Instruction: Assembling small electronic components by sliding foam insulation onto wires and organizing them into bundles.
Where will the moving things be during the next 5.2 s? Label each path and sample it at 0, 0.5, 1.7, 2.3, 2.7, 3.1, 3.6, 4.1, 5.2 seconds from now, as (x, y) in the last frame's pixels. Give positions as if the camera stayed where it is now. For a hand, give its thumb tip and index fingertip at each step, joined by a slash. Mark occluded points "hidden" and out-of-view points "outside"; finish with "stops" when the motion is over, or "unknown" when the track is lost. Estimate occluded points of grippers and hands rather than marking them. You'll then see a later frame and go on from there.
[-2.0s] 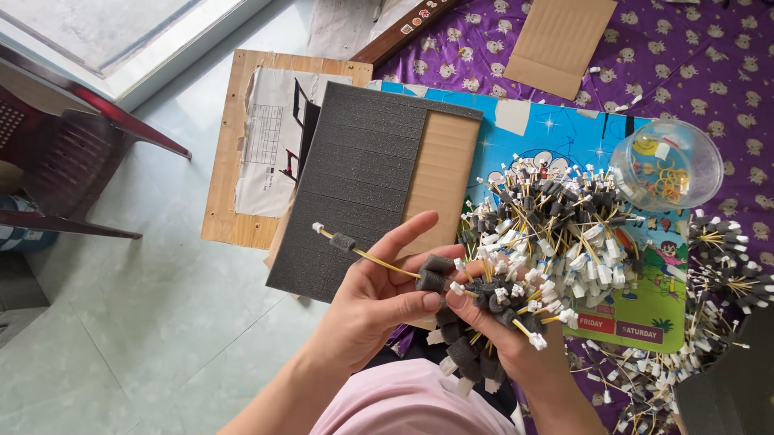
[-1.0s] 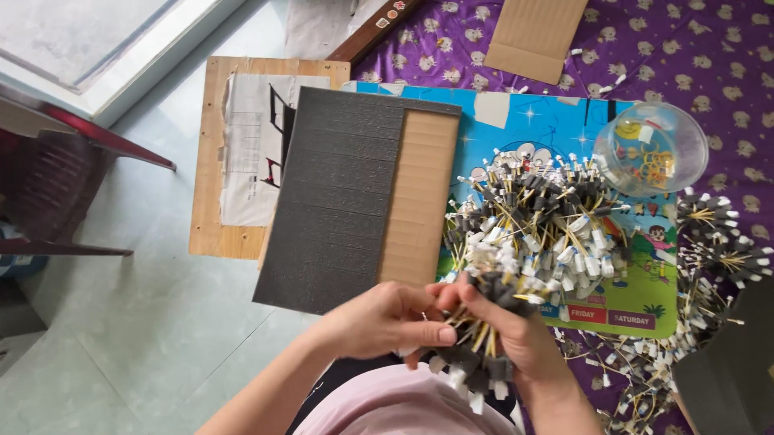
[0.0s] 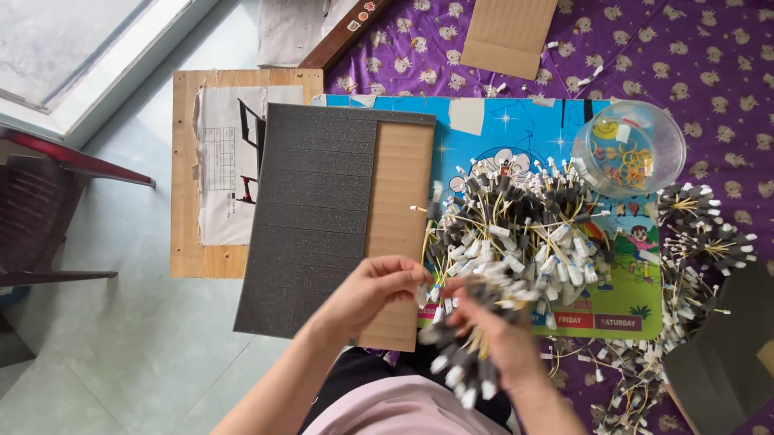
bundle of foam-wrapped wires: (479, 338) (405, 291) (410, 281) (418, 335) (423, 359) (422, 367) (424, 365) (408, 384) (427, 388)
yellow wire with white connectors: (426, 248) (394, 214) (406, 209) (398, 229) (366, 275) (351, 265) (336, 278) (314, 285) hidden
gray foam strip: hidden (415, 117) (328, 52) (339, 297) (322, 350) (348, 340) (358, 336) (339, 355) (334, 353)
left hand: (422, 276)/(425, 279) (417, 124)/(419, 118) (327, 20)/outside (349, 286)/(358, 291) (344, 337)/(316, 353) (352, 344)/(328, 364) (360, 342)/(345, 361) (355, 326)/(359, 305) (323, 360)/(335, 304)
right hand: (456, 295)/(448, 291) (392, 257)/(383, 251) (394, 249)/(388, 247) (396, 297)/(382, 292) (399, 317)/(403, 301) (394, 332)/(392, 317) (394, 329)/(391, 319) (373, 345)/(368, 346) (387, 338)/(409, 352)

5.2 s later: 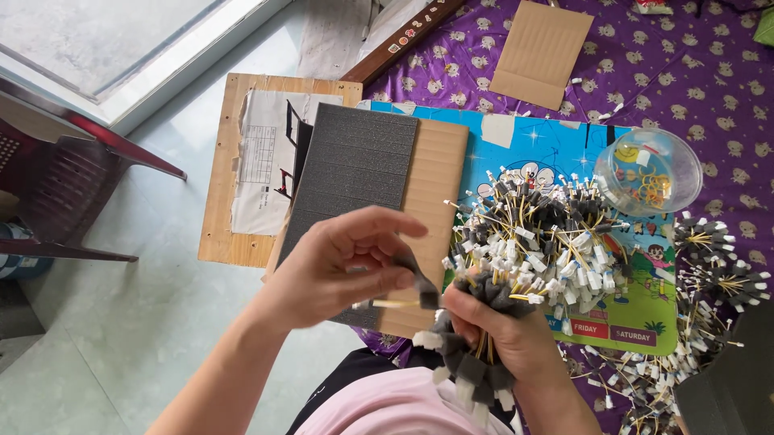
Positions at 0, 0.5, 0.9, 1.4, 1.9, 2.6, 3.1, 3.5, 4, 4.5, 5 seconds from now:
bundle of foam-wrapped wires: (481, 338) (492, 326) (490, 328) (488, 331) (478, 334) (480, 331) (477, 303) (482, 267) (584, 270) (631, 281) (589, 230)
yellow wire with white connectors: hidden (415, 225) (398, 224) (378, 262) (370, 273) (442, 288) hidden hidden hidden hidden hidden
gray foam strip: (418, 278) (448, 262) (447, 262) (443, 277) (428, 280) hidden hidden hidden hidden hidden hidden
left hand: (409, 282)/(422, 237) (425, 287)/(446, 278) (436, 297)/(452, 237) (444, 300)/(452, 258) (433, 298)/(423, 267) (453, 331)/(455, 305) (537, 324)/(509, 226) (518, 240)/(510, 226) (677, 204)/(673, 197) (614, 152)/(617, 158) (600, 197)/(605, 197)
right hand: (447, 292)/(466, 307) (482, 273)/(476, 272) (462, 293)/(464, 290) (464, 283)/(468, 285) (451, 280)/(446, 296) (467, 284)/(453, 250) (443, 286)/(511, 226) (476, 281)/(514, 219) (593, 272)/(571, 287) (647, 278)/(623, 290) (587, 239)/(567, 237)

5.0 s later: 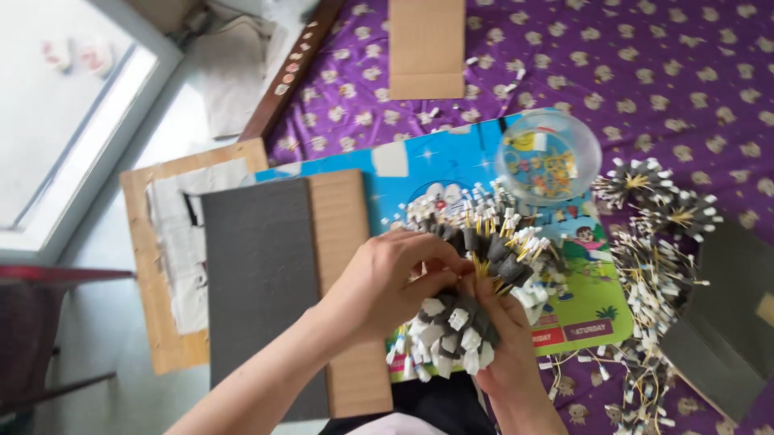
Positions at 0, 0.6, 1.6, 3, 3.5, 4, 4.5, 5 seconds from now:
bundle of foam-wrapped wires: (472, 290) (404, 410) outside outside outside outside outside outside
rubber band: (472, 268) hidden outside outside outside outside outside outside
left hand: (455, 271)/(463, 266) outside outside outside outside outside outside outside
right hand: (484, 283)/(465, 288) (402, 403)/(400, 404) outside outside outside outside outside outside/(302, 425)

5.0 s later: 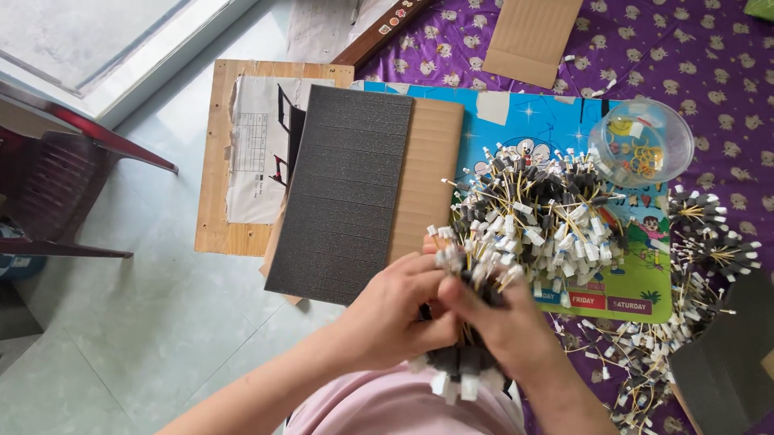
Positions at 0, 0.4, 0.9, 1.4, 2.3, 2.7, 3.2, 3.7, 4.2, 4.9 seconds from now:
bundle of foam-wrapped wires: (469, 320) (464, 299) (440, 304) (460, 285) (433, 295) (402, 267) (416, 20) (429, 37) stops
yellow wire with white connectors: hidden hidden hidden hidden hidden hidden hidden (523, 193) (407, 213) (395, 228)
left hand: (455, 315)/(433, 313) (443, 315)/(426, 323) (427, 281)/(400, 288) (447, 257)/(448, 226) (429, 267)/(420, 255) (393, 246)/(395, 243) (428, 24)/(424, 7) (411, 225)/(418, 216) (391, 299)/(378, 279) (315, 302)/(310, 283)
right hand: (444, 285)/(425, 250) (475, 223)/(462, 239) (475, 216)/(453, 261) (455, 240)/(472, 221) (425, 254)/(432, 249) (430, 264)/(445, 216) (524, 252)/(518, 242) (519, 214)/(523, 215) (419, 254)/(415, 255) (405, 258)/(402, 260)

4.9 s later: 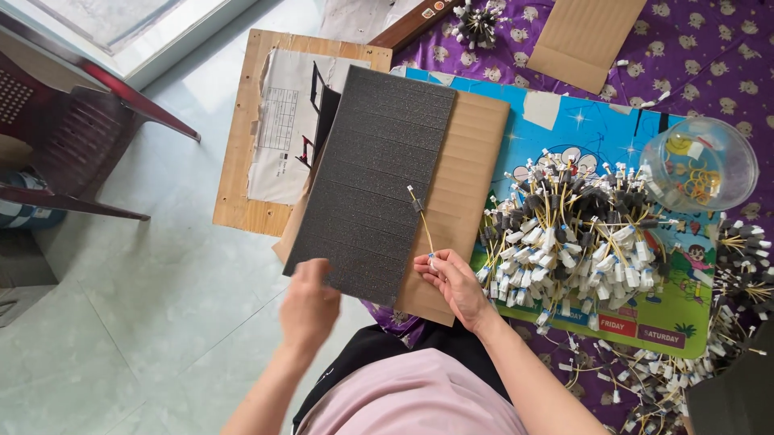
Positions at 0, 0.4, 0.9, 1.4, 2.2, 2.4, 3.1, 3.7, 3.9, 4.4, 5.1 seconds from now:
yellow wire with white connectors: (424, 226) (424, 224) (395, 222) (334, 236) (407, 223) (379, 241) (363, 249) (346, 357) (369, 342) (385, 267) (351, 315)
gray foam strip: hidden (349, 294) (328, 292) (322, 336) (372, 298) (386, 295) (400, 291) (387, 315) (390, 310) (426, 303) (408, 309)
left hand: (334, 293)/(331, 273) (339, 296)/(333, 267) (331, 302)/(329, 281) (296, 342)/(315, 338) (366, 306)/(369, 317) (388, 302)/(373, 317) (401, 294)/(392, 310) (378, 292)/(402, 281) (370, 288)/(395, 260) (414, 345)/(425, 350) (410, 346)/(419, 278)
right hand: (432, 259)/(428, 260) (432, 258)/(428, 260) (406, 264)/(401, 266) (354, 264)/(351, 267) (421, 283)/(422, 280) (423, 289)/(406, 285) (421, 300)/(405, 287) (429, 341)/(422, 336) (421, 339)/(424, 336) (453, 287)/(454, 290) (431, 326)/(428, 316)

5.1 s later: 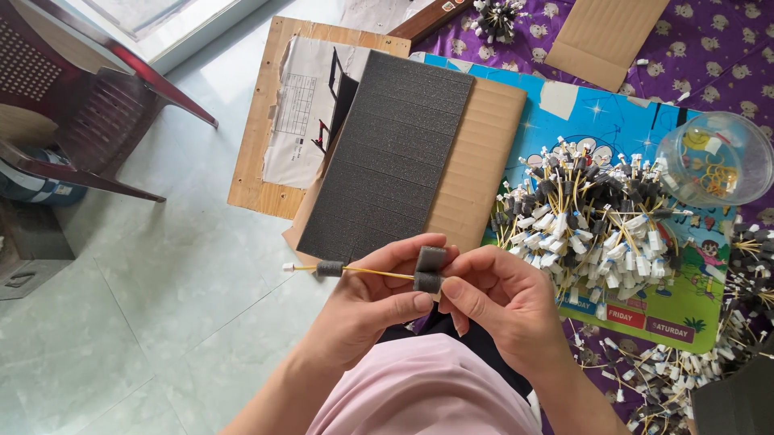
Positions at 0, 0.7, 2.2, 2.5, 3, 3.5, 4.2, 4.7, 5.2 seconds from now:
yellow wire with white connectors: (373, 272) (429, 262) (461, 259) (484, 270) (604, 212) (544, 271) (549, 273) (548, 274) (541, 289)
gray foam strip: hidden hidden (415, 257) (444, 280) (447, 284) (477, 250) (451, 276) (467, 257) (461, 251)
yellow wire with white connectors: hidden hidden hidden hidden (590, 196) (441, 218) (452, 234) stops
left hand: (430, 301)/(440, 241) (452, 328)/(447, 332) (428, 277)/(416, 232) (439, 288)/(440, 285) (443, 288)/(436, 289) (478, 258)/(461, 266) (466, 254)/(454, 264) (475, 258)/(462, 266) (475, 254)/(446, 265)
right hand: (450, 287)/(447, 279) (417, 293)/(413, 240) (433, 261)/(416, 245) (454, 265)/(445, 248) (589, 216)/(587, 212) (499, 258)/(479, 235) (499, 256)/(478, 241) (494, 258)/(480, 241) (485, 267)/(475, 248)

